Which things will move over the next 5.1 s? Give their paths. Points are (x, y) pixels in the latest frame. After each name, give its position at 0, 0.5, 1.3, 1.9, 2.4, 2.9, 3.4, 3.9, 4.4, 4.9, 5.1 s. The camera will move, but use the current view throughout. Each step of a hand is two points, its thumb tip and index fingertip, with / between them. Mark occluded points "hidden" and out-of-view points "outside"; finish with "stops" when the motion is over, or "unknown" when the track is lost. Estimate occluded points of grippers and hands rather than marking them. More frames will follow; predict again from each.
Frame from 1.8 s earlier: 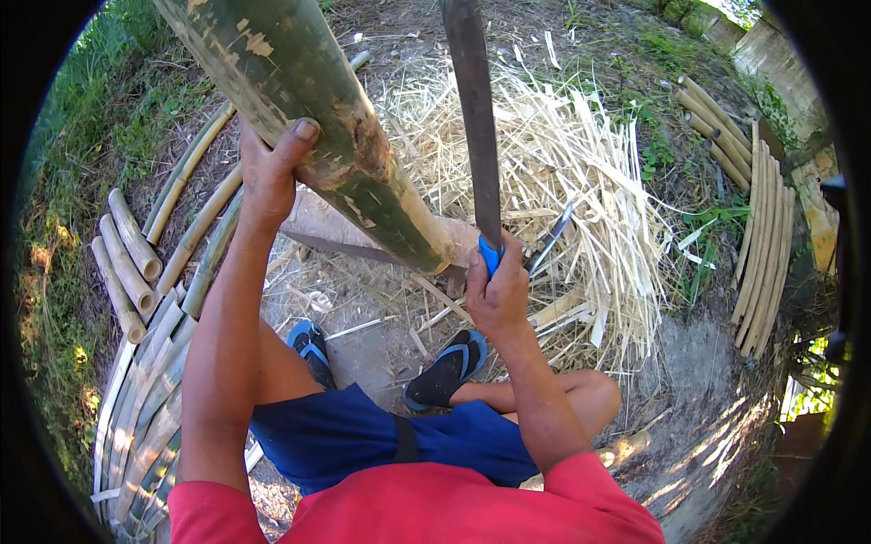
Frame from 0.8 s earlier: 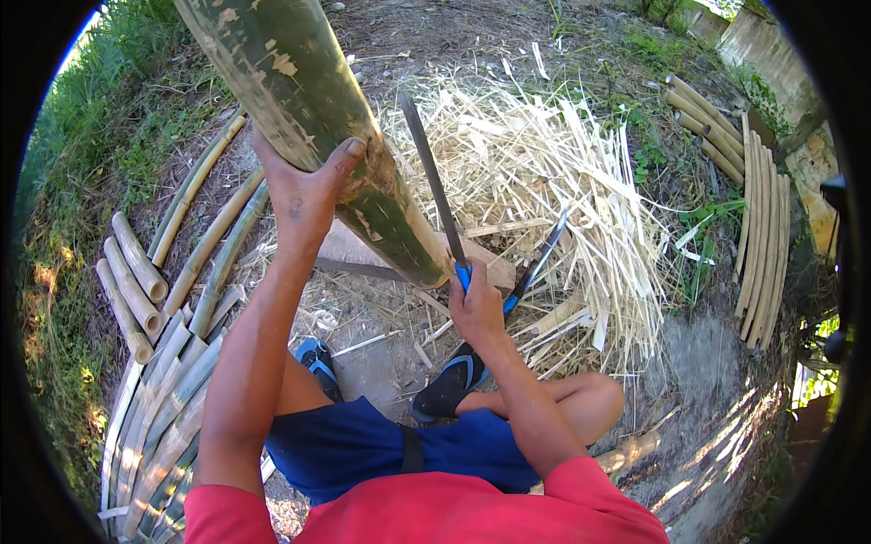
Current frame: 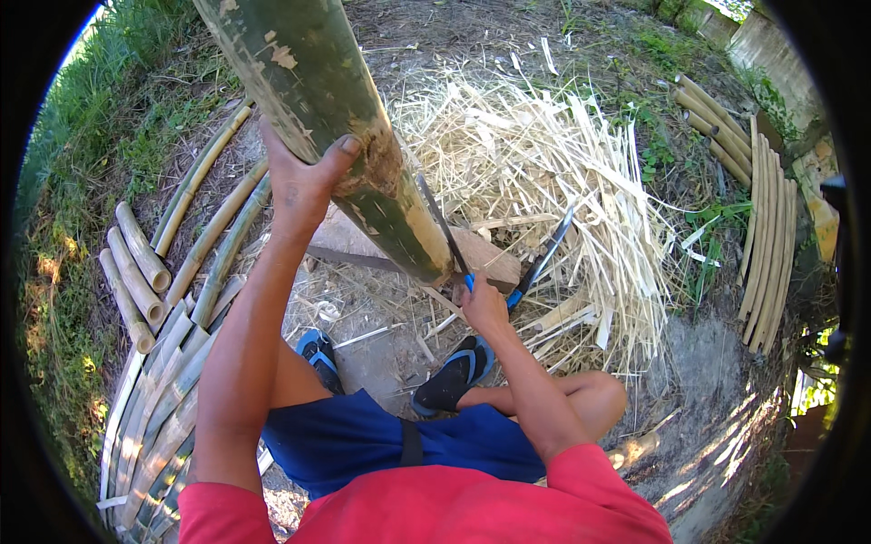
thick bamboo section: (354, 156) (339, 159) (332, 161) (337, 161) (355, 163) (358, 158) (357, 164) (360, 165) (330, 162) (354, 164) (363, 163)
machete with blue handle: (446, 234) (452, 246) (445, 226) (472, 226) (467, 243) (458, 234) (467, 195) (455, 222) (463, 255) (455, 236) (454, 228)
left hand: (353, 136)/(294, 97) (330, 153)/(292, 116) (314, 163)/(286, 124) (320, 152)/(283, 118) (358, 139)/(296, 115) (360, 140)/(299, 118) (348, 153)/(305, 110) (357, 159)/(312, 110) (323, 155)/(277, 128) (349, 165)/(302, 121) (358, 167)/(308, 119)
right hand: (466, 289)/(478, 278) (463, 294)/(477, 289) (459, 290)/(473, 283) (473, 286)/(484, 279) (474, 290)/(486, 285) (466, 293)/(481, 283) (474, 273)/(488, 262) (467, 287)/(479, 279) (466, 303)/(478, 300) (460, 281)/(473, 274) (461, 283)/(475, 277)

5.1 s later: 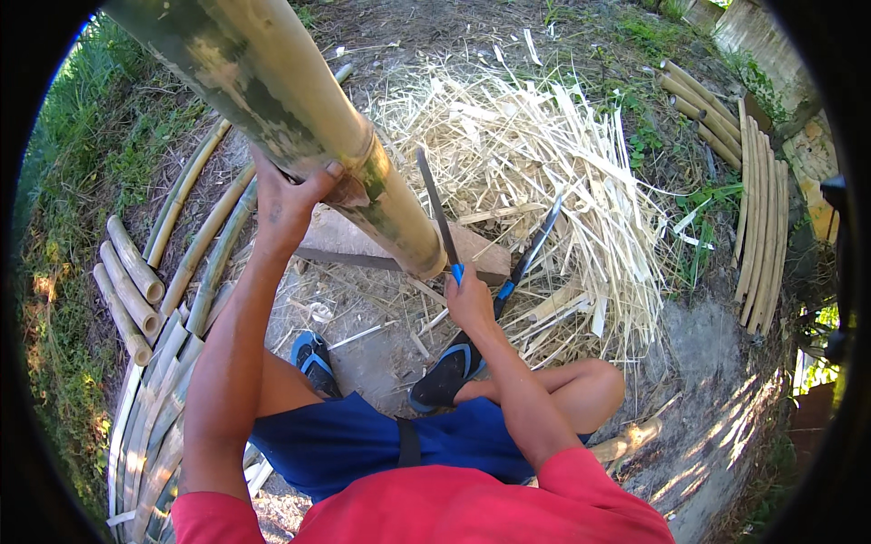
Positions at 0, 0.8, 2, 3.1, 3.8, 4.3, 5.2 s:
thick bamboo section: (343, 160) (327, 160) (325, 169) (339, 161) (317, 161) (312, 166) (304, 167)
machete with blue handle: (441, 222) (436, 237) (453, 256) (445, 206) (445, 239) (444, 196) (435, 167)
left hand: (337, 165)/(287, 120) (323, 158)/(270, 124) (318, 168)/(259, 131) (338, 152)/(275, 121) (314, 159)/(266, 132) (319, 164)/(260, 142) (298, 175)/(262, 146)
right hand: (451, 277)/(465, 271) (453, 278)/(465, 270) (455, 305)/(466, 302) (447, 266)/(460, 262) (449, 286)/(461, 284) (443, 275)/(457, 269) (442, 260)/(457, 249)

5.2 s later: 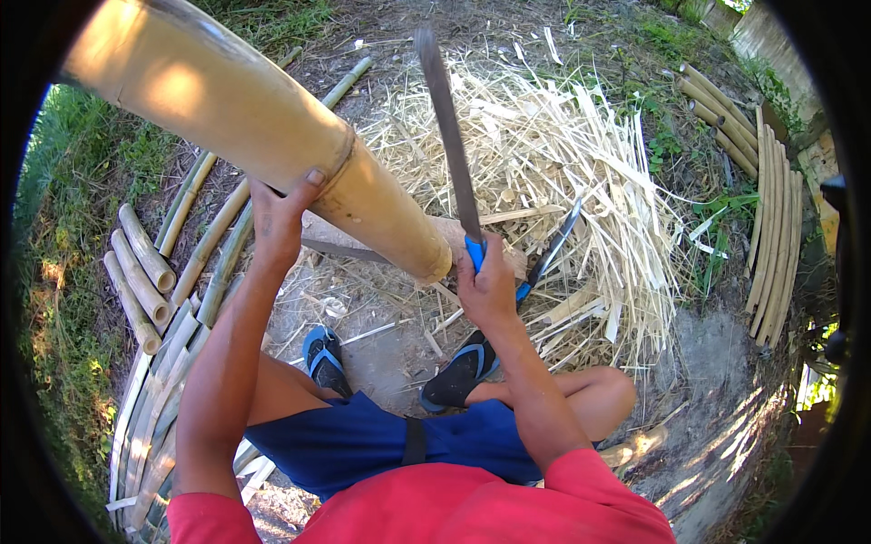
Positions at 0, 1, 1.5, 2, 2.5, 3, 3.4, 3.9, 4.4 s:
thick bamboo section: (324, 163) (304, 177) (302, 179) (261, 182) (251, 200) (141, 245) (136, 283) stops
machete with blue handle: (457, 166) (452, 244) (451, 246) (439, 290) (332, 120) (209, 220) (240, 274) (203, 258) (238, 260)
left hand: (318, 171)/(280, 139) (294, 199)/(279, 170) (299, 210)/(282, 172) (244, 190)/(265, 176) (212, 207)/(272, 184) (170, 285)/(112, 241) (85, 312)/(76, 289) (98, 312)/(79, 309) (105, 315)/(87, 305)
right hand: (461, 261)/(477, 251) (459, 290)/(472, 290) (457, 289)/(469, 284) (426, 303)/(445, 288) (345, 269)/(361, 265) (205, 261)/(218, 221) (260, 310)/(276, 304) (221, 301)/(239, 302) (259, 297)/(277, 306)

